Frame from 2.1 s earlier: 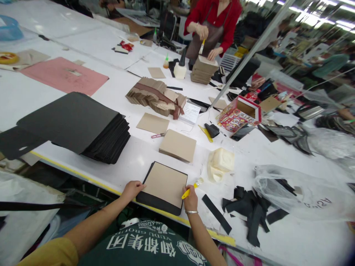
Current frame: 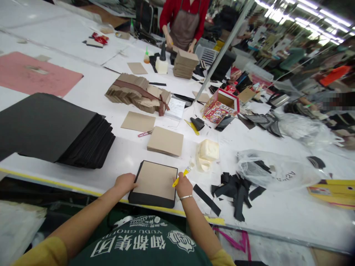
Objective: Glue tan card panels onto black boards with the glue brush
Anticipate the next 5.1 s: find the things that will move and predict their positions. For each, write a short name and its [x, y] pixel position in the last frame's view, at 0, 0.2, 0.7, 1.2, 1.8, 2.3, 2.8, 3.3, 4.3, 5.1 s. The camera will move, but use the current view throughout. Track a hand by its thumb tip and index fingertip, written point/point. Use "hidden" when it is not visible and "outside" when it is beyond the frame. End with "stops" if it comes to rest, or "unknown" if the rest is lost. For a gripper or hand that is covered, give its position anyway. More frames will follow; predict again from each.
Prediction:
yellow glue brush: [182, 176] [177, 169] [168, 179] [168, 181] [168, 181] [168, 181] [172, 178] [162, 169] [206, 195] [184, 180]
black strip: [207, 199] [207, 199] [207, 199] [207, 199] [207, 199] [207, 199] [207, 199] [207, 199] [210, 202] [163, 176]
left hand: [139, 184]/[135, 183] [151, 187]/[155, 180] [141, 178]/[142, 170] [141, 172]/[141, 172] [141, 171]/[140, 173] [141, 171]/[140, 172] [151, 189]/[154, 180] [150, 191]/[154, 181] [154, 194]/[157, 185] [149, 173]/[145, 178]
right hand: [175, 178]/[178, 176] [174, 167]/[173, 165] [164, 183]/[162, 179] [164, 185]/[162, 181] [164, 185]/[162, 181] [164, 185]/[162, 181] [167, 179]/[166, 173] [162, 166]/[162, 167] [205, 197]/[203, 192] [176, 183]/[179, 179]

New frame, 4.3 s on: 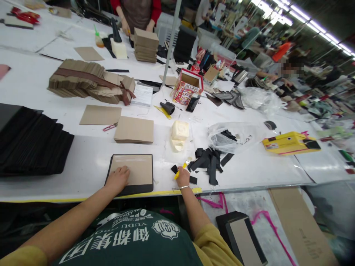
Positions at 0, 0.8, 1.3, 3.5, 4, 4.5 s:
yellow glue brush: [181, 171] [154, 161] [152, 152] hidden [130, 164] [142, 163]
black strip: [185, 175] [131, 162] [129, 156] [104, 168] [104, 168] hidden
black board: [7, 118] [7, 118] [7, 118] outside outside [123, 172]
left hand: [127, 182]/[130, 173] [116, 163]/[113, 169] [114, 156]/[112, 161] outside outside [123, 189]/[125, 179]
right hand: [180, 173]/[178, 169] [146, 165]/[149, 162] [146, 155]/[147, 152] unknown

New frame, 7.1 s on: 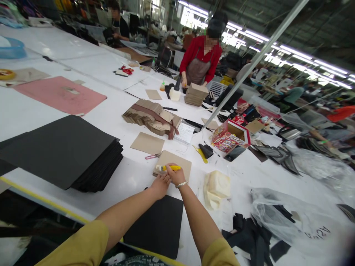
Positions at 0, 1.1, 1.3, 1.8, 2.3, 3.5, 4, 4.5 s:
yellow glue brush: [168, 168] [197, 189] [208, 196] [195, 198] [202, 219] [187, 228] [186, 225] [184, 224]
tan card panel: [174, 166] [174, 166] [174, 169] [168, 166] [167, 193] [157, 218] stops
left hand: [167, 190]/[172, 179] [174, 178]/[175, 177] [173, 179]/[174, 177] [165, 180]/[165, 175] [149, 202]/[146, 193] [132, 222]/[128, 229] [134, 221]/[128, 229] [134, 218]/[130, 221]
right hand: [168, 166]/[167, 167] [198, 185]/[195, 188] [206, 191]/[203, 189] [191, 195]/[191, 193] [192, 216]/[196, 212] [180, 226]/[182, 224] [180, 225]/[181, 222] [179, 222]/[180, 219]

